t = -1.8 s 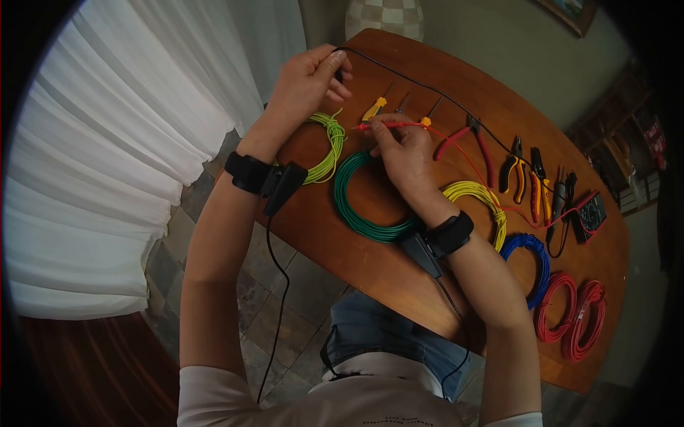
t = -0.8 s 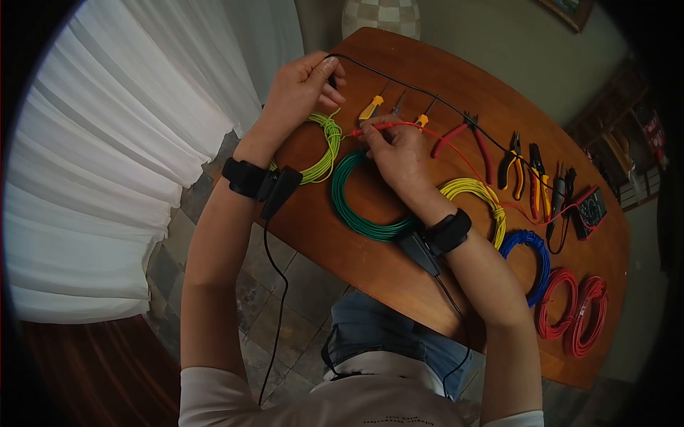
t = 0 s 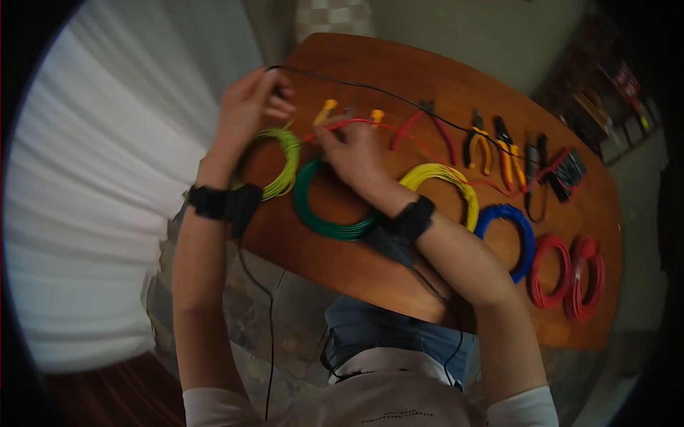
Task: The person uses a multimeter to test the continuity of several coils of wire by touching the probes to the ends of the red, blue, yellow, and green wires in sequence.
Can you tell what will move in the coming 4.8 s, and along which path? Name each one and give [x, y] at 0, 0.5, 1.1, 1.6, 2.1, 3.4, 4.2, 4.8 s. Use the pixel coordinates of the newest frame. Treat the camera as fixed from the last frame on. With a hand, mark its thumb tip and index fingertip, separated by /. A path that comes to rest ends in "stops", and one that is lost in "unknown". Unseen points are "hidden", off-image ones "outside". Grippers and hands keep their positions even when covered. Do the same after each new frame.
red multimeter probe: [326, 129] [469, 140] [638, 248] [621, 262] [619, 267] [626, 278] [619, 269] [631, 282]
black multimeter probe: [277, 92] [368, 97] [624, 255] [609, 284] [602, 288] [611, 276] [600, 288] [614, 256]
left hand: [273, 72]/[286, 84] [354, 49]/[367, 69] [639, 237]/[632, 238] [619, 265]/[612, 276] [611, 275]/[603, 284] [619, 259]/[612, 270] [608, 277]/[600, 285] [621, 239]/[615, 252]
right hand: [321, 129]/[320, 132] [468, 147]/[458, 152] [641, 248]/[635, 244] [625, 261]/[619, 257] [623, 265]/[616, 263] [631, 275]/[626, 272] [624, 264]/[617, 264] [636, 283]/[632, 275]

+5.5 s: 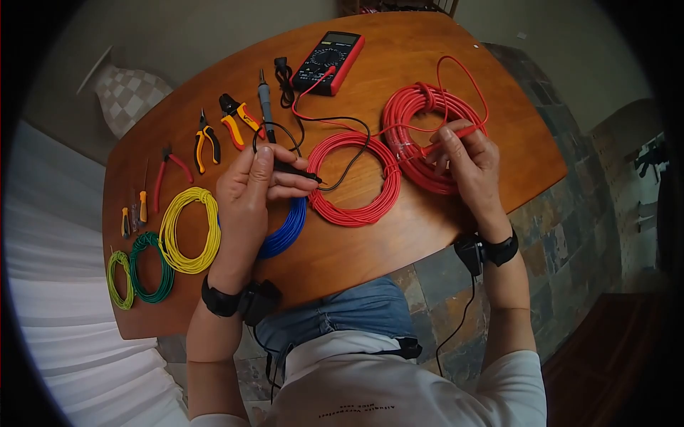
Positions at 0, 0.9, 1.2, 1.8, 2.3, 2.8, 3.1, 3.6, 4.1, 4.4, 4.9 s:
red multimeter probe: [449, 139] [445, 141] [445, 142] [455, 138] [446, 141] [446, 142] [447, 141] [468, 127] [293, 151] [249, 162] [254, 159]
black multimeter probe: [291, 170] [281, 174] [276, 171] [266, 165] [284, 176] [284, 175] [284, 175] [245, 146] [183, 174] [176, 187] [176, 186]
right hand: [447, 131]/[439, 137] [445, 132]/[439, 137] [446, 131]/[439, 137] [462, 127]/[450, 131] [446, 131]/[440, 137] [448, 131]/[441, 137] [446, 131]/[440, 137] [481, 121]/[466, 117] [287, 139]/[287, 150] [239, 168]/[246, 173] [245, 154]/[251, 160]

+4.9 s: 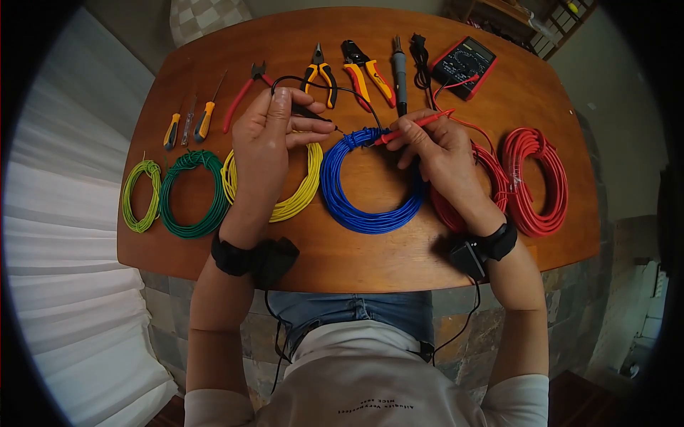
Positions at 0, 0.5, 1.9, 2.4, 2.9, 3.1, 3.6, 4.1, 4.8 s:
red multimeter probe: [407, 128] [407, 128] [407, 128] [429, 110] [316, 117] stops
black multimeter probe: [307, 113] [311, 115] [311, 116] [254, 84] [187, 133] [189, 141] [183, 158] stops
left hand: [285, 88]/[310, 101] [289, 89]/[312, 101] [289, 92]/[312, 102] [216, 66]/[254, 69] [164, 118]/[190, 119] [163, 129]/[188, 128] [154, 145]/[179, 145] unknown
right hand: [404, 119]/[397, 126] [405, 120]/[398, 126] [404, 121]/[397, 128] [430, 104]/[413, 102] [305, 115]/[305, 123] [309, 114]/[308, 123] [311, 111]/[312, 117] stops

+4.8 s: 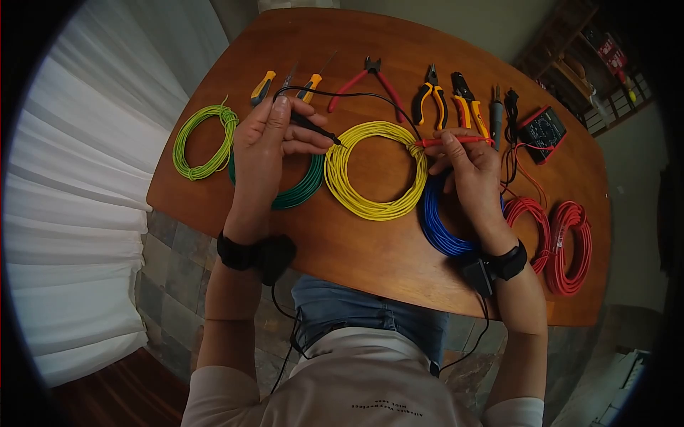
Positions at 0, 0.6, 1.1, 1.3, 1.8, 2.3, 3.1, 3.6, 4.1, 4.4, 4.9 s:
red multimeter probe: [450, 141] [458, 139] [451, 142] [450, 142] [450, 141] [369, 113] [307, 97] stops
black multimeter probe: [310, 126] [308, 122] [310, 124] [310, 125] [312, 127] [233, 84] [215, 93] stops
right hand: [447, 133]/[439, 136] [456, 132]/[446, 132] [449, 134]/[439, 136] [446, 135]/[436, 137] [450, 134]/[439, 134] [365, 108]/[353, 108] [300, 93]/[299, 97] stops

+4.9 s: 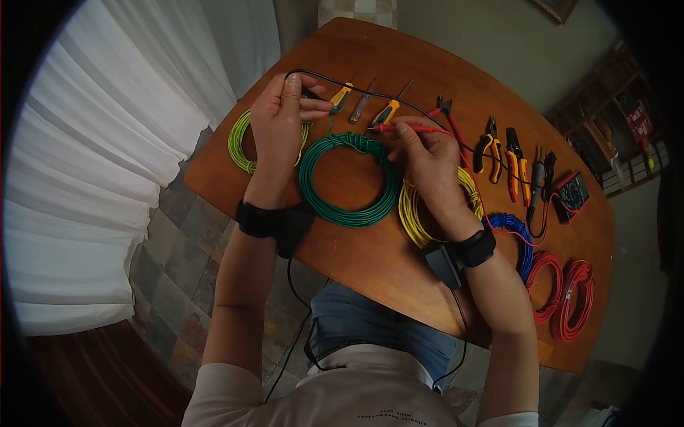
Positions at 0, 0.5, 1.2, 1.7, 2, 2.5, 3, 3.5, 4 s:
red multimeter probe: [402, 128] [400, 128] [408, 107] [340, 114] stops
black multimeter probe: [310, 95] [310, 97] [302, 62] [292, 76] [291, 76] [289, 74] [289, 74] [289, 74] hidden
left hand: [295, 76]/[315, 83] [300, 77]/[317, 87] [290, 42]/[311, 53] [290, 56]/[301, 66] unknown
right hand: [401, 125]/[393, 124] [399, 124]/[393, 124] [399, 108]/[392, 101] [332, 112]/[331, 115] stops

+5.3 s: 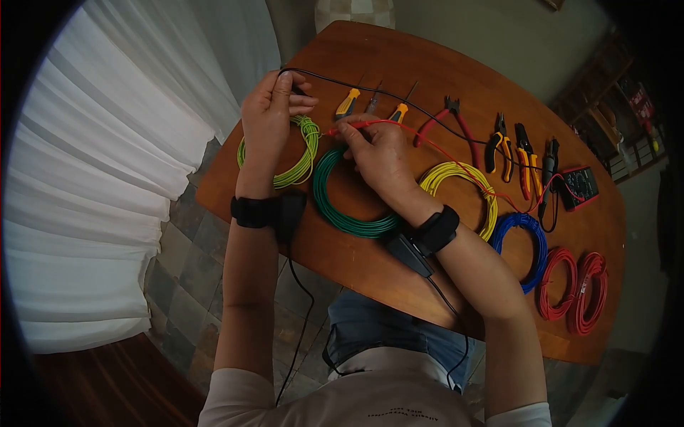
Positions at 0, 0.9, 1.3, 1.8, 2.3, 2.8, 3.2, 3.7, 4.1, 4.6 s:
red multimeter probe: [348, 127] [367, 113] [352, 123] [350, 126] [350, 127] [353, 123] [354, 123] [351, 126] [389, 110] [418, 129]
black multimeter probe: [297, 91] [297, 83] [295, 87] [298, 92] [297, 90] [296, 89] [297, 90] [298, 92] [307, 95] [321, 104]
right hand: [345, 126]/[340, 128] [361, 110]/[354, 106] [347, 121]/[343, 123] [345, 126]/[342, 126] [345, 126]/[341, 126] [350, 121]/[344, 122] [349, 122]/[344, 123] [345, 127]/[342, 126] [387, 104]/[377, 107] [412, 127]/[405, 132]

